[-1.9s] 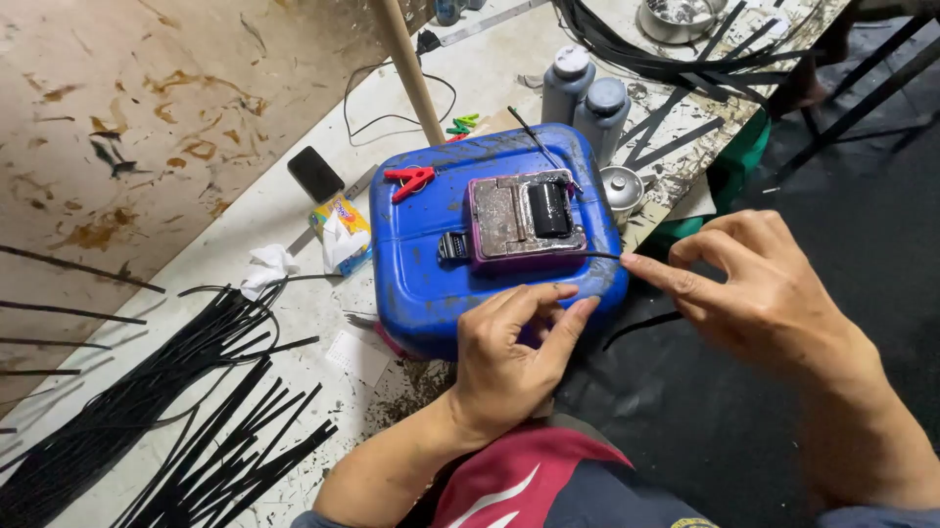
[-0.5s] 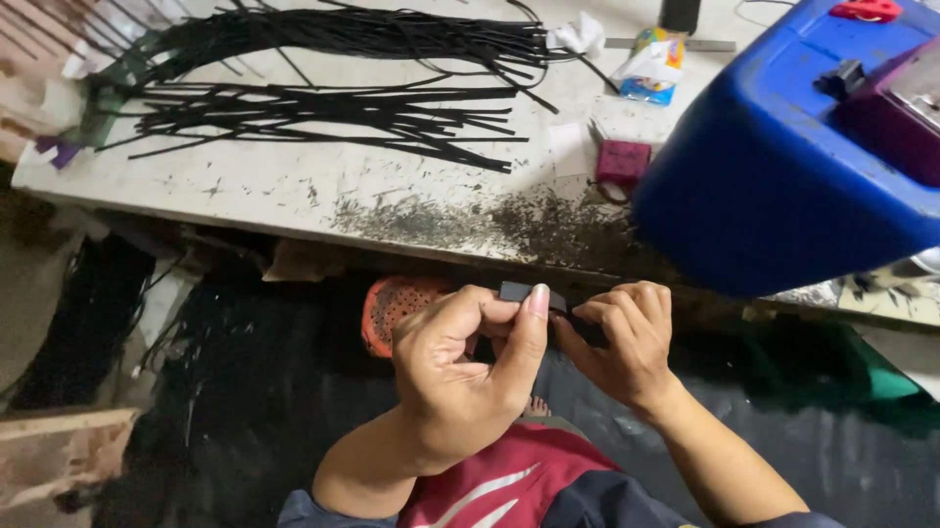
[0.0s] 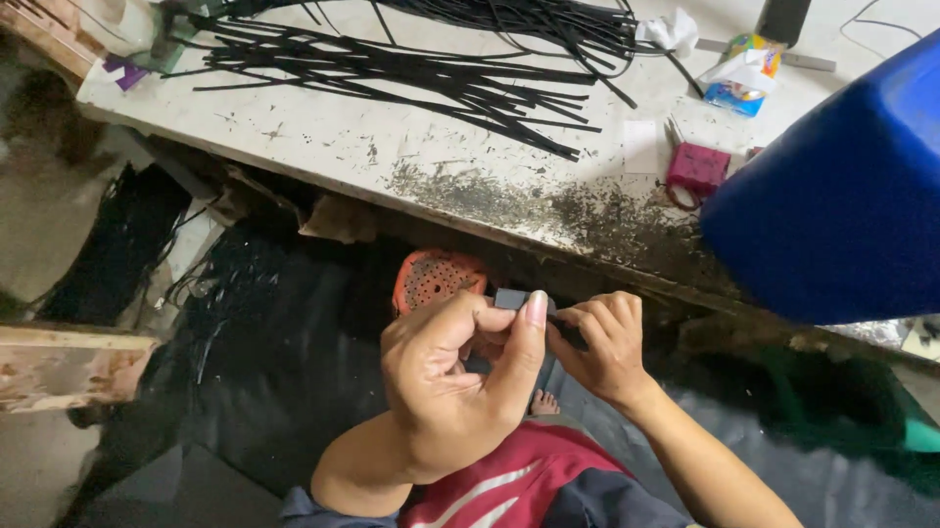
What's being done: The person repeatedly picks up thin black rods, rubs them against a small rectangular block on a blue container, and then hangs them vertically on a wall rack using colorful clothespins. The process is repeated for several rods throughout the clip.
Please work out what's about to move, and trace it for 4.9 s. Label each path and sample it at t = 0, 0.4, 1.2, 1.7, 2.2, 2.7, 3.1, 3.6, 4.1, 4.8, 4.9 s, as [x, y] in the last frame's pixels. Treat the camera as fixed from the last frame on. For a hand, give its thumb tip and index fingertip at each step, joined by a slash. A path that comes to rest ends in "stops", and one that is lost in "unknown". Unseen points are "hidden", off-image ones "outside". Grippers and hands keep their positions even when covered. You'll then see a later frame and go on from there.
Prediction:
thin black strip: [560, 317] [528, 341] [457, 343] [499, 259] [367, 93] [251, 58] [179, 6] outside outside hidden hidden
left hand: [537, 306]/[513, 349] [490, 332]/[460, 372] [322, 368]/[299, 404] [257, 334]/[244, 370] [243, 314]/[243, 359] [241, 284]/[250, 320] [197, 241]/[216, 271] [169, 147]/[187, 160] outside unknown
right hand: [547, 317]/[563, 319] [523, 343]/[537, 341] [491, 348]/[501, 350] [531, 294]/[549, 316] [387, 153]/[429, 177] [230, 134]/[266, 145] [174, 117]/[210, 130] [208, 75]/[231, 87] outside outside outside

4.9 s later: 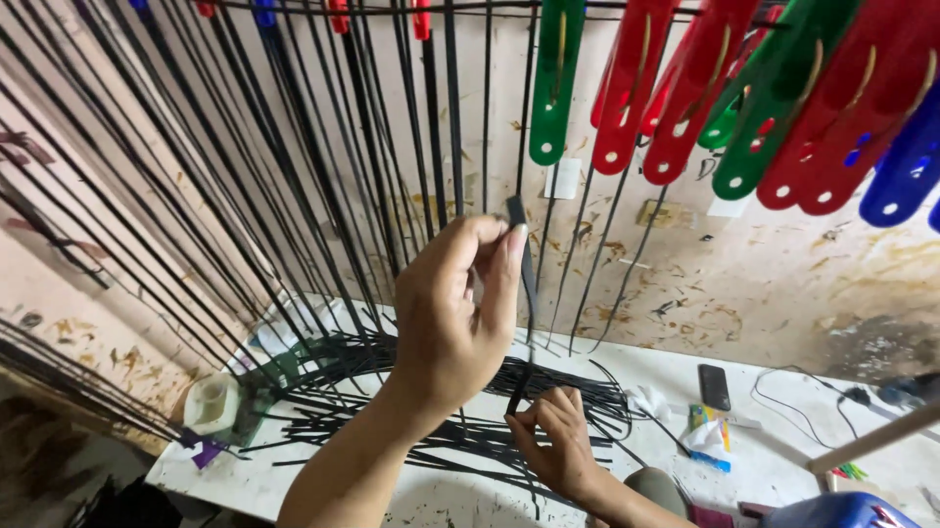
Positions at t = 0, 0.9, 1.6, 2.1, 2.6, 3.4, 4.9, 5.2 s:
thin black strip: [529, 352] [515, 357] [494, 374] [475, 349] [472, 345] [457, 348] [444, 368] [441, 369]
green clothespin: [555, 76] [555, 76] [520, 25] [518, 12] [513, 24] [481, 2] [449, 14] [446, 16]
left hand: [518, 244]/[516, 251] [513, 222]/[514, 224] [479, 178]/[470, 197] [467, 156]/[463, 174] [472, 155]/[477, 159] [449, 157]/[452, 153] [431, 150]/[438, 138] [429, 151]/[435, 138]
right hand: [509, 417]/[527, 432] [580, 192]/[618, 154] outside [478, 8]/outside [453, 85]/outside [416, 98]/outside [366, 10]/outside [365, 9]/outside

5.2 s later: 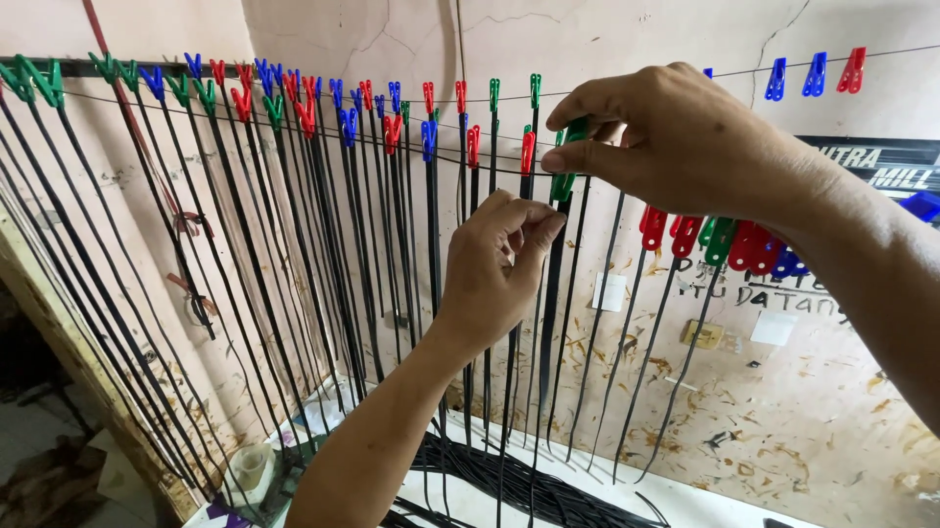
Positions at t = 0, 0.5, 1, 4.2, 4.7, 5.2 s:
thin black strip: [545, 374] [542, 361] [498, 358] [167, 260] hidden hidden
green clothespin: [566, 164] [569, 164] [498, 168] hidden hidden hidden
left hand: [556, 230]/[558, 224] [544, 231]/[551, 231] [485, 305]/[486, 276] [178, 280]/[183, 281] [174, 341]/[211, 302] [286, 424]/[341, 380]
right hand: [548, 158]/[548, 123] [574, 130]/[569, 107] [492, 131]/[499, 139] unknown

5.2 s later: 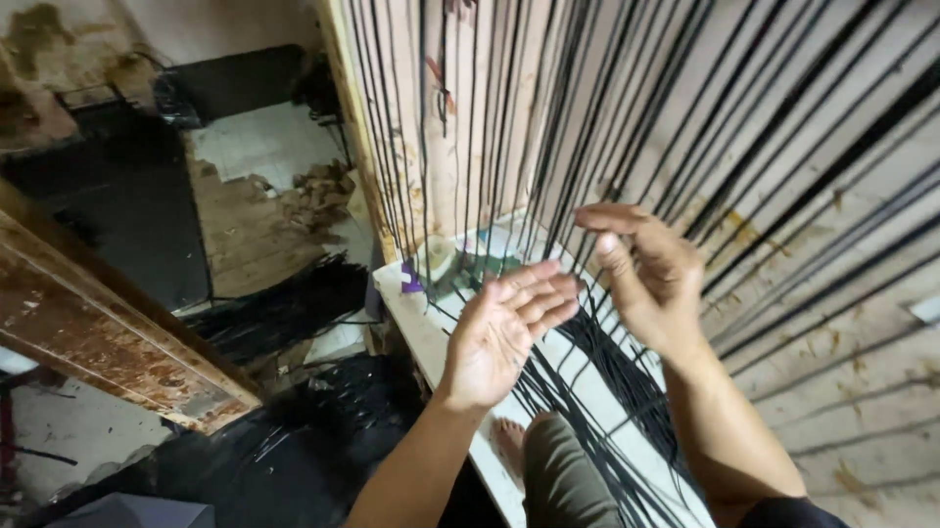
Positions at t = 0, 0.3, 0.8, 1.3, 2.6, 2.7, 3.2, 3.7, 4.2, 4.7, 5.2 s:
thin black strip: hidden hidden hidden hidden hidden hidden [627, 514] [605, 475] outside outside outside
left hand: [489, 280]/[555, 261] [574, 375]/[613, 365] [566, 386]/[596, 343] [605, 486]/[655, 453] outside outside outside outside outside outside outside
right hand: [593, 236]/[576, 220] [584, 390]/[533, 356] [581, 512]/[586, 428] outside outside outside outside outside outside outside outside

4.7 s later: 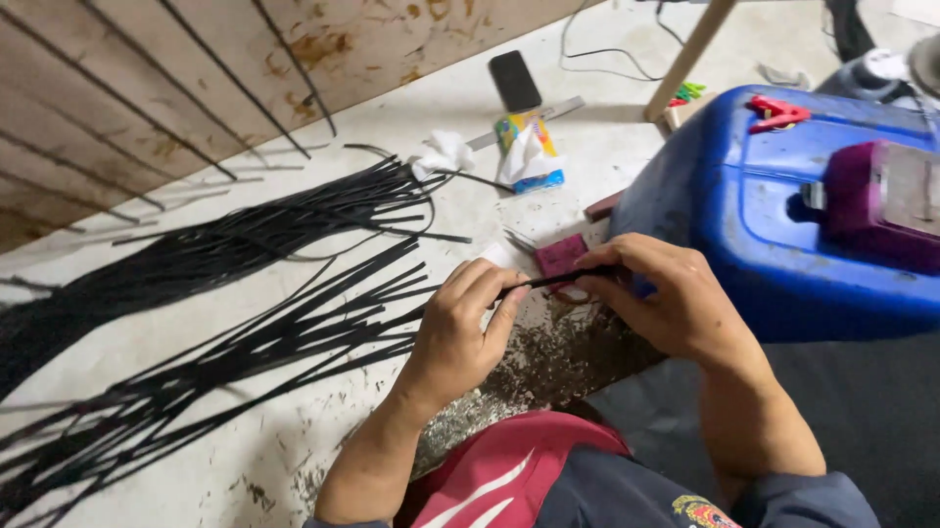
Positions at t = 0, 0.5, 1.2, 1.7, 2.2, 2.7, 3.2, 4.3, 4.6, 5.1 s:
thin black strip: [374, 331] outside outside outside outside outside outside outside outside outside
left hand: [525, 288]/[531, 282] [709, 252]/[732, 237] [905, 171]/[931, 160] [876, 181]/[885, 172] [865, 176]/[867, 180] [883, 189]/[884, 195] [900, 194]/[899, 194] [893, 201]/[879, 201] [882, 201]/[872, 202] [875, 202]/[868, 203]
right hand: [580, 283]/[577, 270] [806, 276]/[799, 260] outside outside outside/[939, 192] outside outside outside outside outside

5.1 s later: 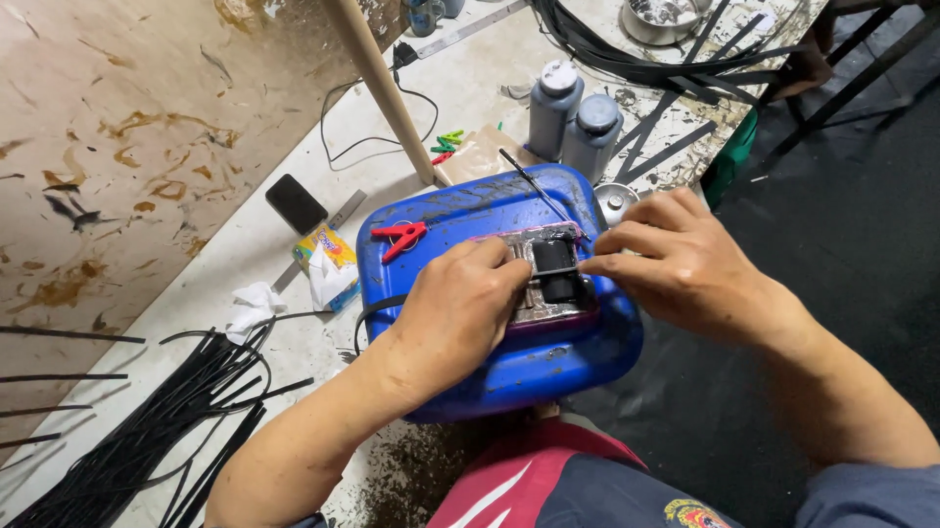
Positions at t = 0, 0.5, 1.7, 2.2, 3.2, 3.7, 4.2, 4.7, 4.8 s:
thin black strip: [385, 304] [383, 311] [388, 314] [389, 309] [556, 272] stops
right hand: [603, 272]/[582, 264] [591, 274]/[569, 266] [590, 273]/[570, 269] [582, 276]/[566, 268] [619, 268]/[603, 263] [604, 272]/[590, 264] [590, 271]/[572, 265] [580, 279]/[564, 267] [596, 273]/[579, 263]

